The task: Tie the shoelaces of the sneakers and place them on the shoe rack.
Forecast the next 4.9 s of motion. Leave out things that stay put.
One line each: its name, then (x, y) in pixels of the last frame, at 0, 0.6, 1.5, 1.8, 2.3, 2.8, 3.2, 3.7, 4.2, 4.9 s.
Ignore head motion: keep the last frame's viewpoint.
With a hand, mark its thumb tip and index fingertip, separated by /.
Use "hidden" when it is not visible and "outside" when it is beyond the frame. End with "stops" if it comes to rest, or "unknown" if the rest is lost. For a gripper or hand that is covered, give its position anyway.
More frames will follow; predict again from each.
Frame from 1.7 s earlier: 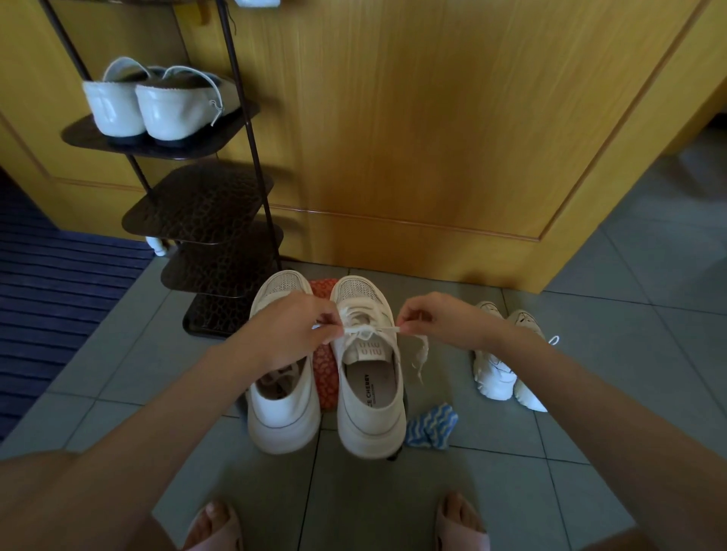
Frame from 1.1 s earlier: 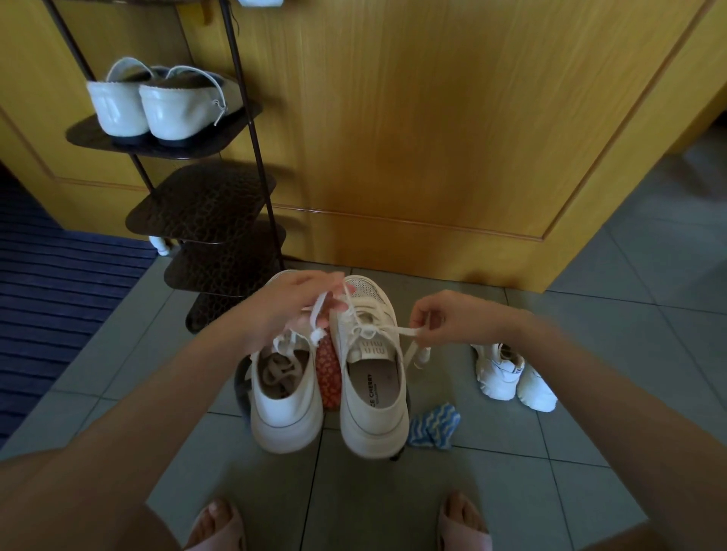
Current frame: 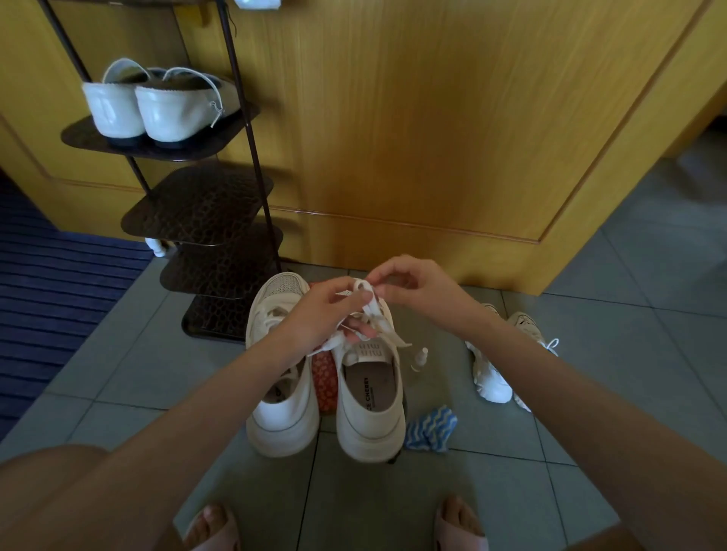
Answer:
left hand: (374, 294)/(378, 301) (368, 293)/(374, 305) (369, 326)/(364, 309) (359, 319)/(363, 301) (363, 314)/(362, 299) (339, 313)/(334, 311) (322, 315)/(321, 318) (320, 317)/(318, 323) (265, 312)/(273, 309) (274, 349)/(277, 336)
right hand: (375, 286)/(368, 282) (371, 298)/(372, 295) (375, 323)/(367, 317) (365, 321)/(359, 321) (367, 320)/(362, 317) (394, 316)/(396, 327) (395, 326)/(405, 335) (399, 326)/(406, 334) (329, 318)/(318, 317) (279, 349)/(281, 348)

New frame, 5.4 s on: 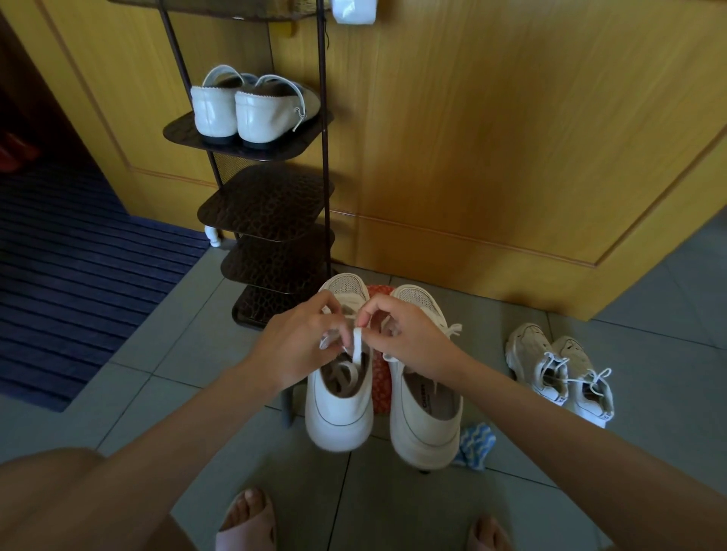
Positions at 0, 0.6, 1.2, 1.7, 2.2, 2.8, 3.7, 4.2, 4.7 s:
left hand: (348, 349)/(351, 347) (345, 307)/(349, 309) (350, 273)/(352, 296) (343, 268)/(349, 282) (351, 277)/(356, 295) (342, 289)/(348, 297) (349, 300)/(350, 302) (359, 297)/(352, 310) (352, 305)/(349, 298)
right hand: (360, 332)/(359, 328) (360, 292)/(356, 296) (380, 261)/(379, 287) (386, 257)/(380, 282) (360, 289)/(358, 298) (348, 302)/(348, 300) (358, 277)/(357, 278) (344, 276)/(342, 284) (357, 302)/(348, 303)

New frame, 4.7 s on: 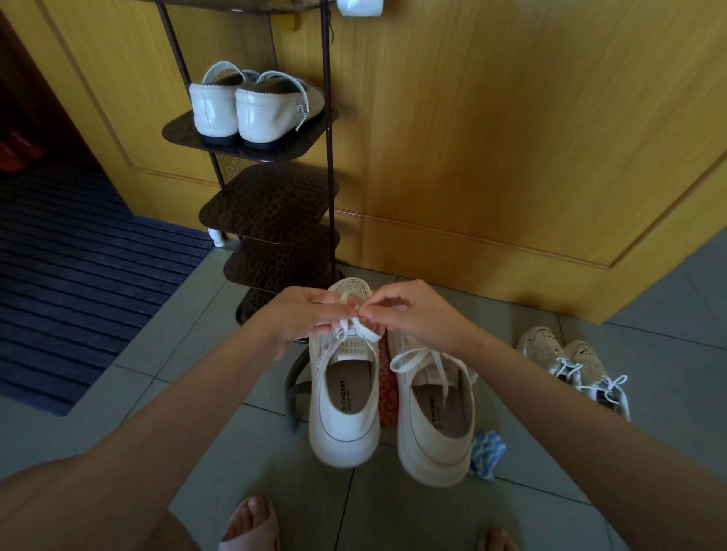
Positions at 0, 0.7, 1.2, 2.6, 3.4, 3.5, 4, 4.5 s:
left hand: (357, 314)/(354, 306) (353, 317)/(356, 301) (355, 316)/(355, 300) (353, 311)/(350, 305) (350, 347)/(353, 328) (346, 352)/(347, 332) (323, 327)/(300, 346) (335, 295)/(353, 304)
right hand: (363, 312)/(354, 312) (356, 323)/(341, 306) (358, 308)/(345, 311) (356, 321)/(354, 319) (370, 328)/(369, 325) (371, 328)/(372, 329) (383, 331)/(387, 332) (369, 321)/(379, 322)

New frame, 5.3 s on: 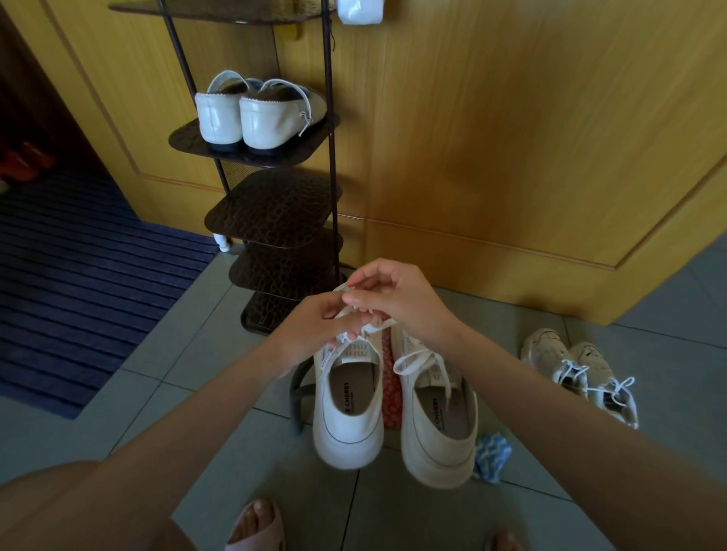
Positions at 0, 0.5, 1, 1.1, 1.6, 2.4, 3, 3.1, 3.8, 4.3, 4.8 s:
left hand: (373, 310)/(379, 310) (361, 297)/(372, 318) (355, 294)/(368, 305) (356, 295)/(369, 306) (355, 304)/(367, 310) (356, 325)/(353, 311) (356, 319)/(360, 312) (357, 320)/(362, 309) (324, 325)/(324, 321) (317, 340)/(318, 332) (323, 333)/(323, 316)
right hand: (344, 296)/(346, 284) (362, 310)/(356, 302) (367, 300)/(368, 301) (368, 297)/(371, 302) (354, 320)/(358, 316) (358, 324)/(356, 327) (363, 322)/(352, 313) (361, 322)/(353, 313) (394, 333)/(404, 339) (391, 332)/(388, 336) (386, 327)/(386, 333)

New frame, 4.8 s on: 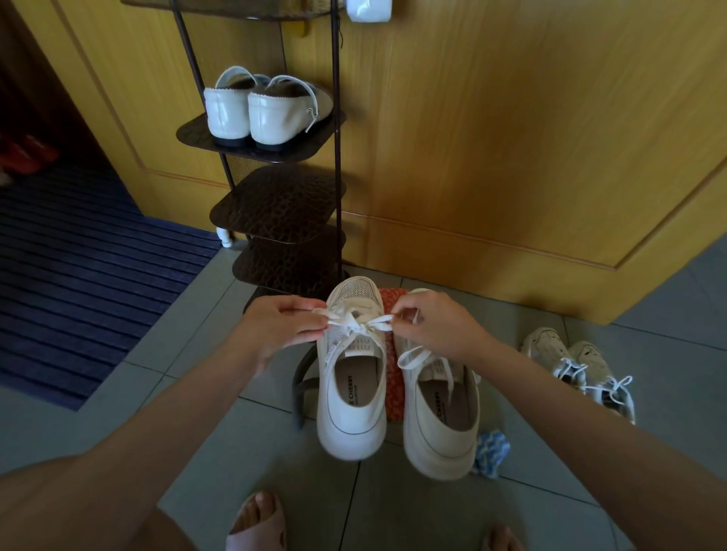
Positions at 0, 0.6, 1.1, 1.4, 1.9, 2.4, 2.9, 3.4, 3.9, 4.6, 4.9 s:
white mesh sneaker: (437, 383) (437, 383) (437, 383) (437, 383) (437, 387) (434, 388) (399, 369) (281, 264) (264, 224) (265, 203) (269, 207)
white mesh sneaker: (352, 367) (353, 368) (352, 368) (352, 369) (352, 371) (358, 376) (323, 354) (216, 259) (213, 222) (227, 208) (225, 203)
left hand: (329, 326)/(328, 309) (306, 335)/(311, 332) (305, 335)/(310, 334) (317, 349)/(303, 324) (354, 367)/(340, 338) (339, 381)/(358, 360) (302, 356)/(312, 315) (190, 261)/(201, 231) (192, 221)/(203, 196) (224, 183)/(224, 180) (239, 234)/(211, 184)
right hand: (390, 321)/(390, 327) (402, 322)/(397, 329) (406, 323)/(399, 331) (403, 317)/(396, 311) (445, 357)/(460, 348) (458, 397)/(445, 366) (423, 367)/(426, 337) (315, 274)/(313, 241) (290, 235)/(301, 209) (279, 196)/(294, 181) (257, 244)/(295, 199)

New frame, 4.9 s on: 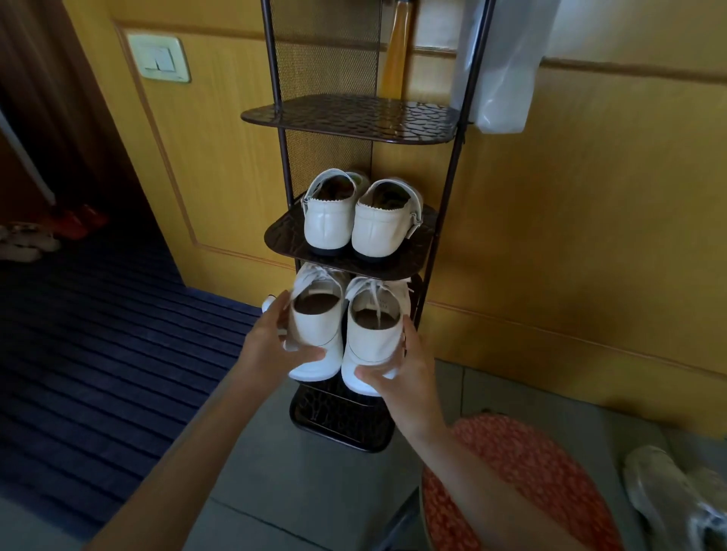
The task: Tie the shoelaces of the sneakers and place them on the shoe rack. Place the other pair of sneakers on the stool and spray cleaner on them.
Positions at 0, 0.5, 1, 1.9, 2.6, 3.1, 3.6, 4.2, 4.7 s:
white mesh sneaker: (375, 332) (378, 312) (376, 306) (423, 317) hidden hidden hidden hidden hidden
white mesh sneaker: (317, 320) (325, 305) (326, 300) (365, 314) hidden hidden hidden hidden hidden
chunky white sneaker: (668, 500) (668, 500) (668, 500) (668, 500) (668, 500) (688, 526) (670, 524) (675, 519) (708, 438)
chunky white sneaker: (711, 495) (711, 495) (711, 495) (711, 495) (711, 495) outside outside outside outside
left hand: (326, 354)/(294, 291) (329, 323)/(308, 272) (330, 313)/(310, 265) (535, 409)/(526, 401) outside/(709, 494) outside/(680, 501) (684, 531)/(669, 503) (678, 519)/(680, 493) (726, 448)/(717, 405)
right hand: (349, 369)/(392, 312) (361, 336)/(389, 287) (353, 328)/(393, 285) (583, 409)/(573, 388) outside outside outside outside outside

